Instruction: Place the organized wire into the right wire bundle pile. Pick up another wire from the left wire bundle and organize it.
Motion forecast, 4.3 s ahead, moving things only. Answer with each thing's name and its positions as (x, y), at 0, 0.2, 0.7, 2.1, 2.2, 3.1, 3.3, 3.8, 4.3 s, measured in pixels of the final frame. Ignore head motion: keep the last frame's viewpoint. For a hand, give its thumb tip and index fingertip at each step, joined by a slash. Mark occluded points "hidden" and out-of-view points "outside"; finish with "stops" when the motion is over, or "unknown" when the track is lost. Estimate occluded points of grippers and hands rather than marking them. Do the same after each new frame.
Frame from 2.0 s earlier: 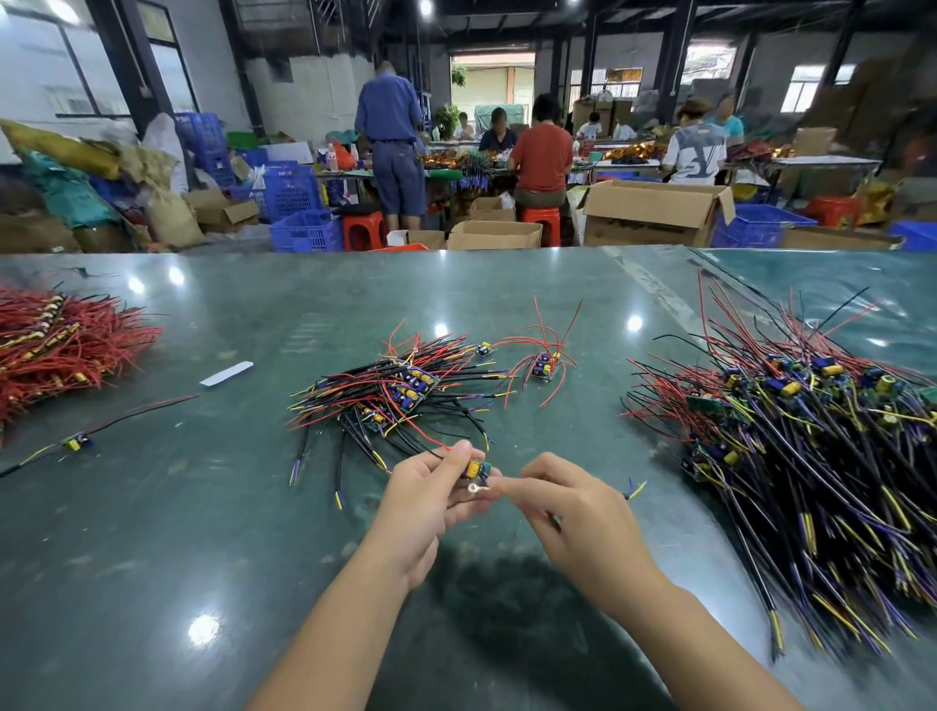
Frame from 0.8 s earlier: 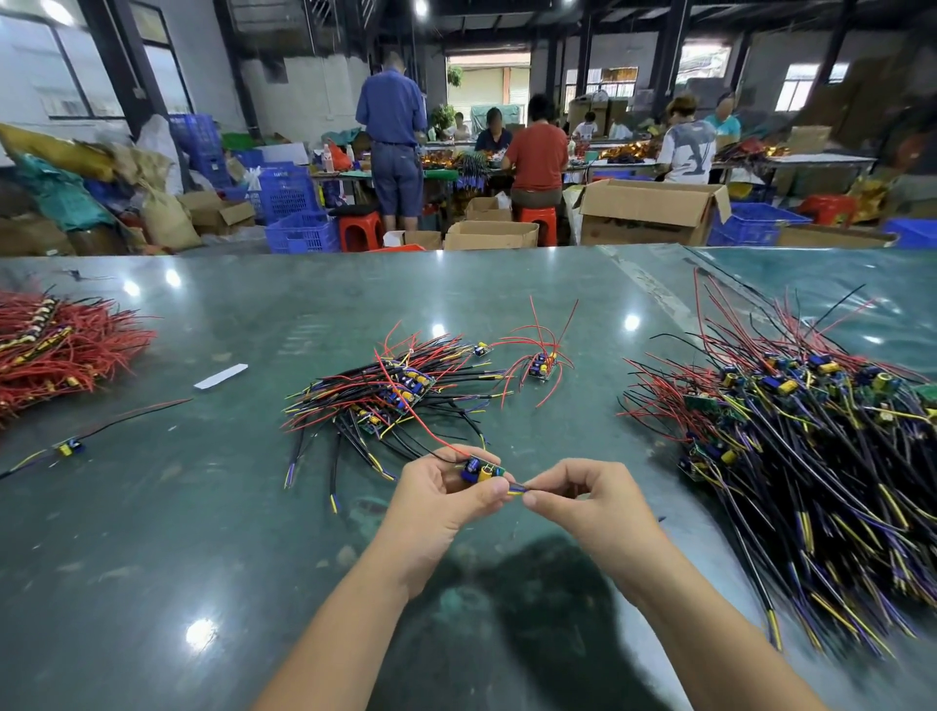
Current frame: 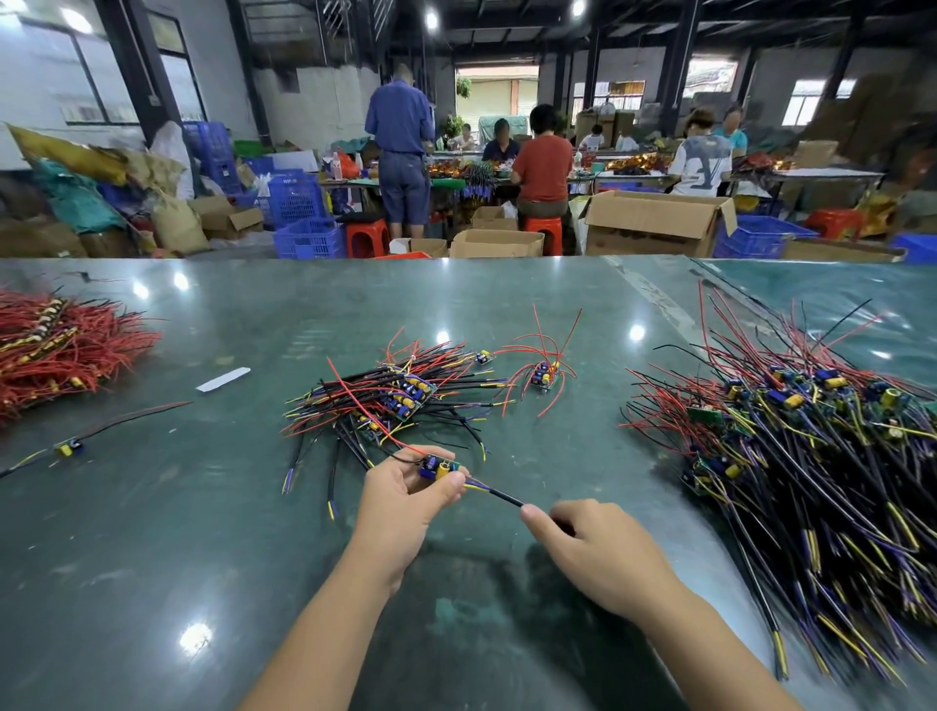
small circuit board with wires: (439, 468) (434, 464) (431, 465) (535, 406) (649, 347) hidden hidden hidden hidden
bunch of wired circuit boards: (410, 394) (410, 394) (410, 394) (410, 394) (410, 394) (410, 394) (405, 392) (386, 352) (500, 458)
left hand: (462, 478)/(455, 461) (457, 472)/(448, 454) (455, 469)/(445, 454) (464, 477)/(473, 441) (452, 469)/(467, 439) (368, 456)/(372, 431) (346, 460)/(344, 434) (353, 461)/(355, 438) (466, 456)/(478, 452)
right hand: (524, 500)/(577, 546) (529, 499)/(569, 532) (535, 474)/(561, 512) (592, 439)/(573, 425) (688, 396)/(673, 378) (447, 464)/(435, 443) (417, 402)/(435, 391) (395, 355)/(398, 348) (522, 454)/(513, 450)

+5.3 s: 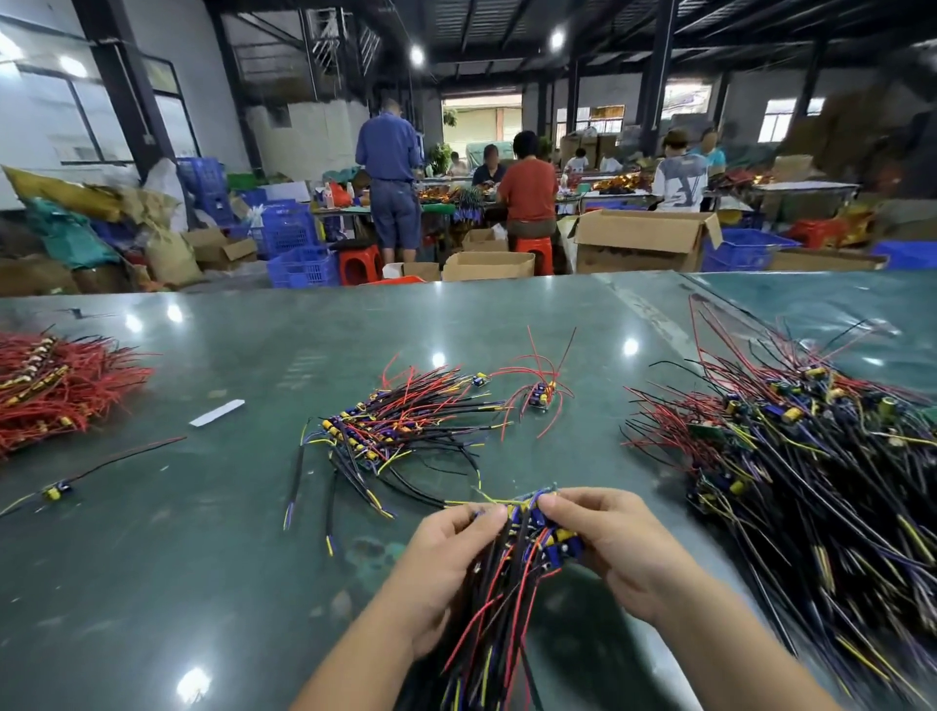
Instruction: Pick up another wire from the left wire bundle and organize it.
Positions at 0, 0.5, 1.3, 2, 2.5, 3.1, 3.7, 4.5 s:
bunch of wired circuit boards: (533, 538) (522, 523) (563, 515) (506, 508) (505, 523) (506, 525) (510, 523) (448, 499)
left hand: (509, 517)/(526, 521) (495, 507)/(523, 506) (371, 428)/(336, 395) (480, 507)/(501, 508) (486, 525)/(504, 511) (499, 530)/(505, 516) (505, 533)/(515, 518) (467, 507)/(467, 505)
right hand: (536, 502)/(524, 512) (536, 497)/(509, 505) (553, 482)/(535, 493) (511, 515)/(512, 525) (521, 520)/(508, 535) (518, 531)/(511, 539) (523, 526)/(512, 534) (567, 488)/(552, 497)

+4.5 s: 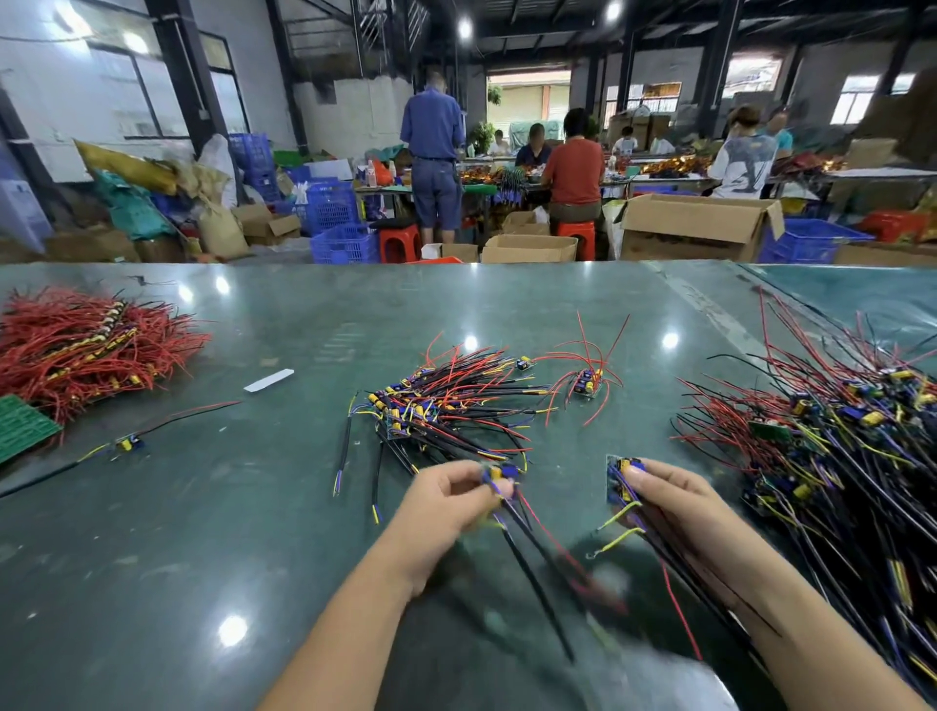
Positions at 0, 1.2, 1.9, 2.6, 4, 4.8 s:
bunch of wired circuit boards: (499, 478) (497, 453) (555, 506) hidden hidden hidden
small circuit board with wires: hidden hidden hidden (573, 504) (522, 570) (484, 473)
left hand: (515, 487)/(515, 485) (497, 457)/(504, 442) (557, 512)/(552, 501) (435, 434)/(413, 424) (458, 431)/(454, 490) (476, 450)/(477, 462)
right hand: (622, 476)/(605, 484) (606, 499)/(584, 507) (566, 519)/(557, 503) (570, 503)/(557, 505) (519, 585)/(510, 589) (593, 530)/(576, 513)

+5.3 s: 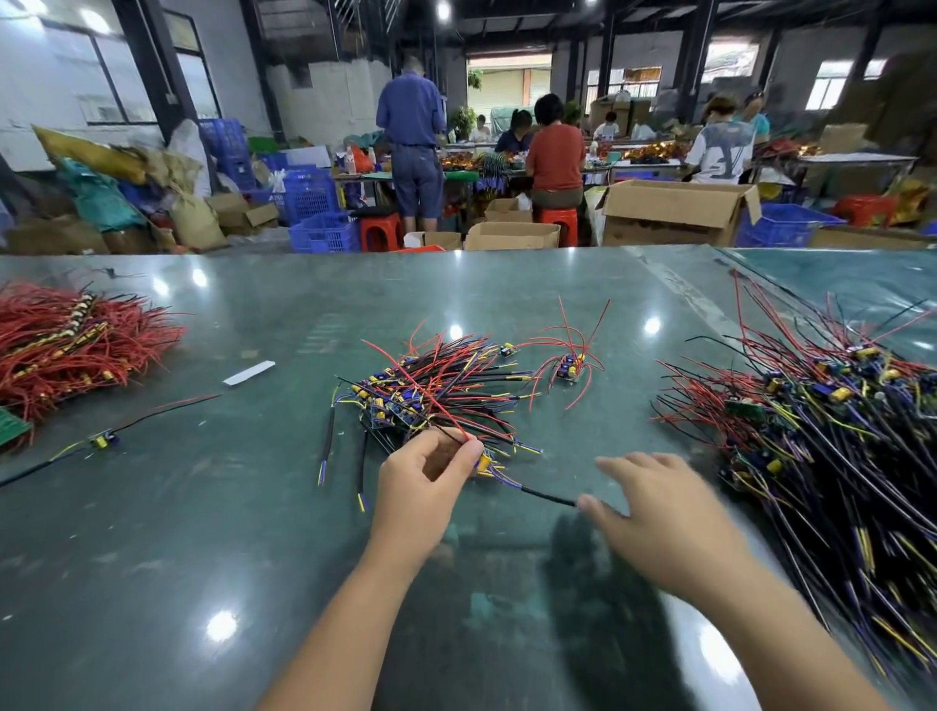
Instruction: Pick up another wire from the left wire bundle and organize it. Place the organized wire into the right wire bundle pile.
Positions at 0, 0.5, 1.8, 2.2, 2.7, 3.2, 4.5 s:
small circuit board with wires: (480, 463) (497, 465) (495, 466) (499, 472) (501, 473) (831, 390) hidden
left hand: (478, 445)/(480, 445) (486, 440)/(493, 456) (513, 473)/(507, 455) (516, 479)/(507, 459) (519, 486)/(509, 458) (479, 452)/(480, 429) (419, 426)/(413, 426)
right hand: (572, 490)/(588, 455) (528, 486)/(527, 521) (535, 509)/(521, 512) (547, 499)/(541, 507) (550, 502)/(544, 511) (838, 407)/(837, 394) (507, 484)/(493, 474)

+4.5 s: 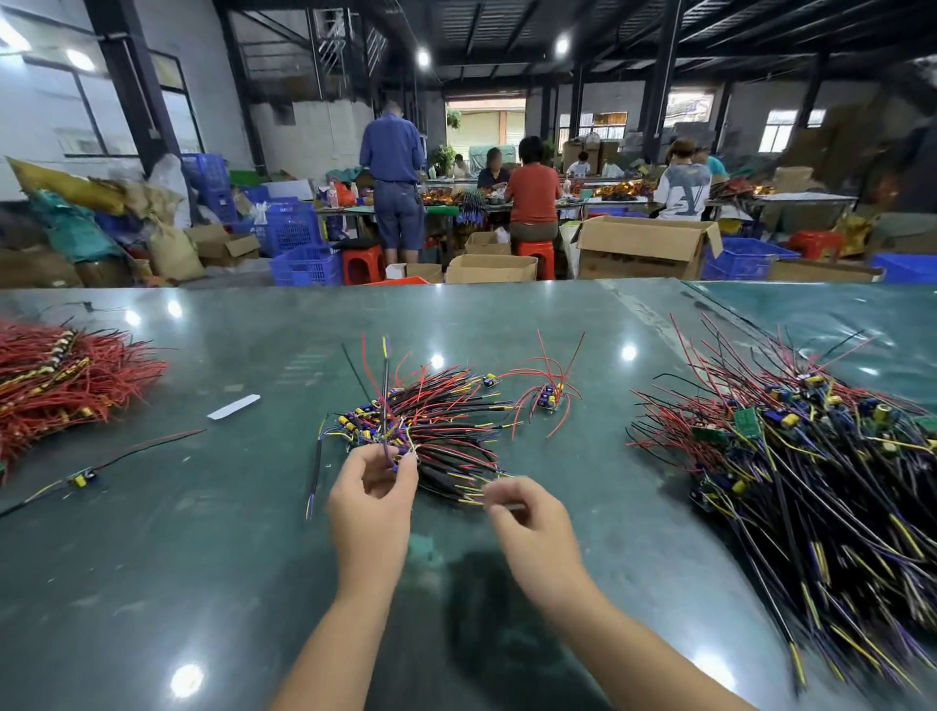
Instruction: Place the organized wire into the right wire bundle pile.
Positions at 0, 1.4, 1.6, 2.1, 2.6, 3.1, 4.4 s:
small circuit board with wires: (395, 457) (465, 505) (476, 497) (492, 490) (491, 493) (505, 487) (477, 519)
left hand: (408, 458)/(402, 458) (480, 496)/(488, 480) (464, 477)/(476, 472) (465, 474)/(476, 465) (475, 482)/(478, 477) (445, 472)/(451, 473) (364, 463)/(409, 480)
right hand: (493, 512)/(479, 502) (496, 510)/(492, 520) (523, 487)/(517, 498) (513, 489)/(505, 468) (506, 497)/(502, 489) (517, 492)/(516, 486) (497, 514)/(489, 511)

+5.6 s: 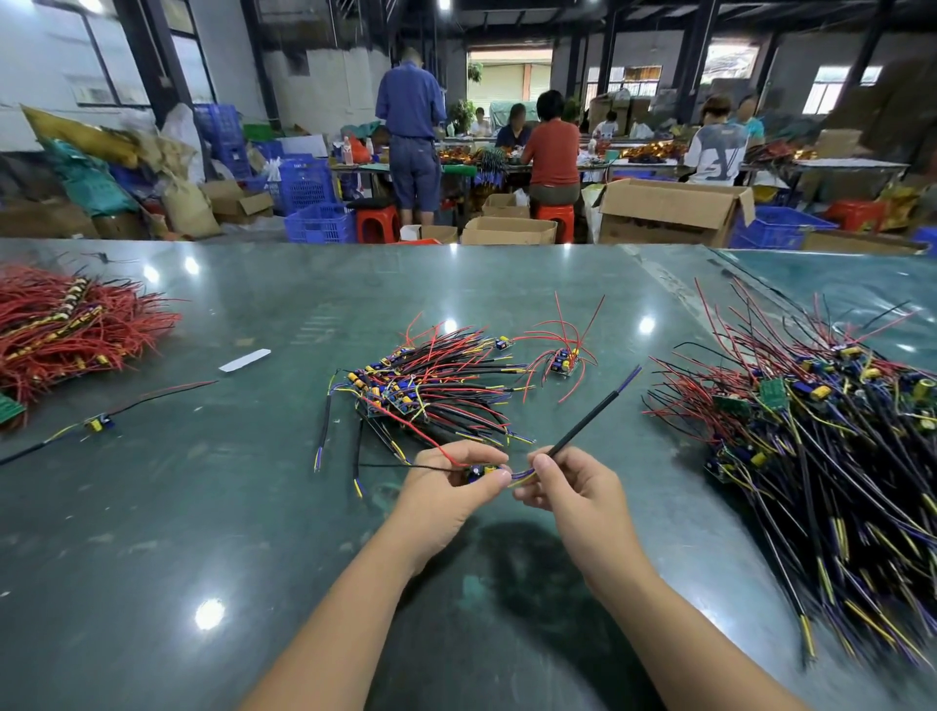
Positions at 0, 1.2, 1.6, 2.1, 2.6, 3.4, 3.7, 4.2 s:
small circuit board with wires: (485, 474) (477, 444) (485, 465) (487, 466) (486, 467) hidden hidden hidden
left hand: (507, 477)/(508, 463) (492, 447)/(493, 432) (505, 468)/(508, 455) (370, 402)/(428, 423) (357, 402)/(404, 427) (386, 423)/(416, 428) (348, 427)/(377, 427) (367, 416)/(382, 410)
right hand: (536, 457)/(524, 469) (633, 430)/(621, 427) (542, 456)/(540, 411) (518, 467)/(537, 500) (518, 467)/(544, 501) (707, 379)/(714, 363) (434, 402)/(453, 390) (397, 407)/(417, 389)

